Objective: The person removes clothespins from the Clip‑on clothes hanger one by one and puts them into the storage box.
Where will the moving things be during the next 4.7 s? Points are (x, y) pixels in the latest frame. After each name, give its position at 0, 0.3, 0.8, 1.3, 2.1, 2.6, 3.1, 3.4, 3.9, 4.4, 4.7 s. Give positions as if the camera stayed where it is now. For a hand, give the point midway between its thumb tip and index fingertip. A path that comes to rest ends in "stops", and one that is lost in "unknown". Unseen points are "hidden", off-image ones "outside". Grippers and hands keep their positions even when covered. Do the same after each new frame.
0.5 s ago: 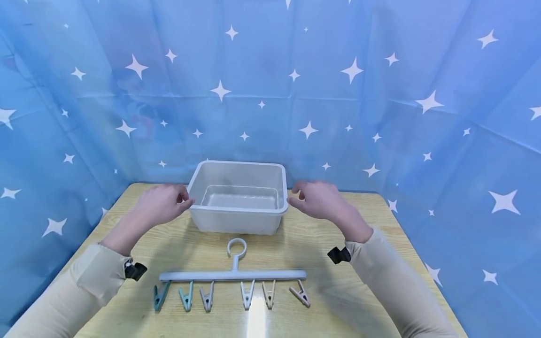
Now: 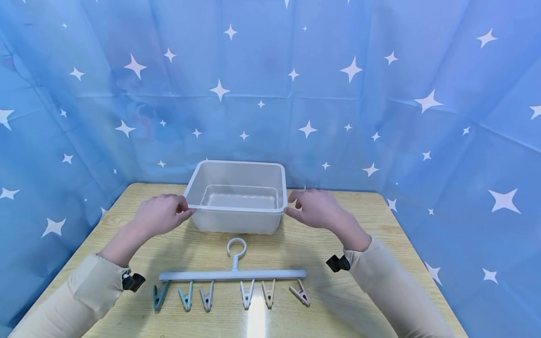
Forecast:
pale blue clip-on clothes hanger: (234, 275) (234, 275) (234, 275) (234, 275) (234, 275) (234, 275) (234, 276) (234, 273) (240, 268) (243, 262) (243, 260)
pale pink clothespin: (301, 295) (301, 295) (301, 295) (301, 295) (301, 295) (301, 293) (301, 294) (299, 290) (309, 284) (314, 276) (314, 272)
peach clothespin: (269, 296) (269, 296) (269, 296) (269, 296) (269, 296) (269, 295) (269, 296) (271, 292) (277, 284) (282, 277) (282, 274)
left hand: (196, 214) (195, 220) (196, 237) (205, 251) (217, 270) (220, 274) (220, 275) (221, 272) (226, 270) (228, 268) (228, 266)
right hand: (294, 207) (292, 213) (289, 224) (286, 245) (279, 266) (278, 275) (280, 276) (282, 271) (289, 265) (292, 258) (292, 255)

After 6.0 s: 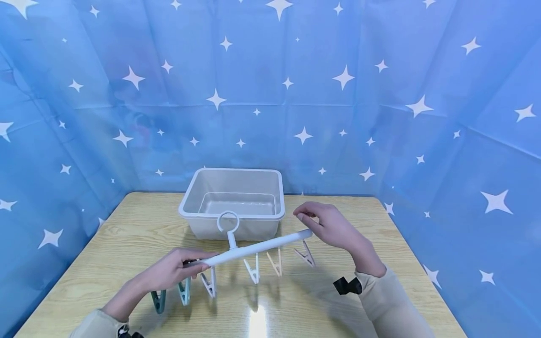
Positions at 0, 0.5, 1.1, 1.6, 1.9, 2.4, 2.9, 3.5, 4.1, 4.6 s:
pale blue clip-on clothes hanger: (235, 253) (231, 244) (228, 232) (226, 225) (225, 223) (224, 221) (225, 219) (225, 217) stops
pale pink clothespin: (306, 256) (303, 240) (300, 224) (299, 212) (292, 212) (292, 209) (295, 207) (295, 203) stops
peach clothespin: (276, 263) (272, 248) (271, 235) (270, 225) (270, 223) (270, 220) (271, 217) (271, 214) stops
left hand: (218, 261) (214, 252) (211, 243) (211, 237) (209, 235) (210, 234) (209, 232) (210, 231) stops
right hand: (303, 217) (308, 209) (313, 201) (310, 204) (305, 205) (294, 201) (296, 200) (296, 196) (299, 193) (300, 191)

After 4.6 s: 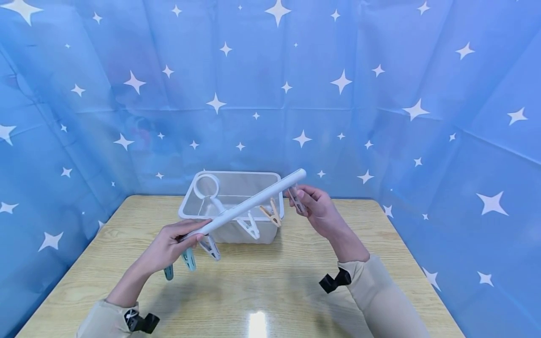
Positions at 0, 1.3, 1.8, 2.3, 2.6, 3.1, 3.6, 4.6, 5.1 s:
pale blue clip-on clothes hanger: (227, 217) (226, 217) (223, 214) (220, 211) (218, 210) stops
pale pink clothespin: (297, 202) (299, 185) (295, 183) (293, 183) (292, 184) (287, 185) (283, 186) (275, 190) (271, 192)
peach clothespin: (272, 214) (271, 212) (268, 208) (266, 204) (264, 203) (262, 202) stops
left hand: (211, 230) (211, 230) (210, 228) (206, 226) (204, 226) stops
right hand: (298, 192) (301, 187) (300, 188) (297, 188) (294, 186) (289, 187) (286, 187) (279, 191) (275, 194)

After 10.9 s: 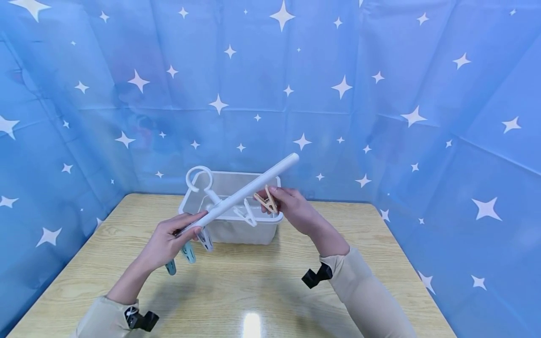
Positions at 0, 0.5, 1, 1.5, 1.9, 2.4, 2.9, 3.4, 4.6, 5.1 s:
peach clothespin: (268, 202) (270, 204) (270, 203) (271, 201) (270, 201) (270, 195) (268, 189) (269, 188) (272, 182) (273, 183)
right hand: (269, 195) (271, 197) (270, 195) (271, 193) (270, 193) (272, 191) (273, 190) (274, 189) (278, 187) (278, 187)

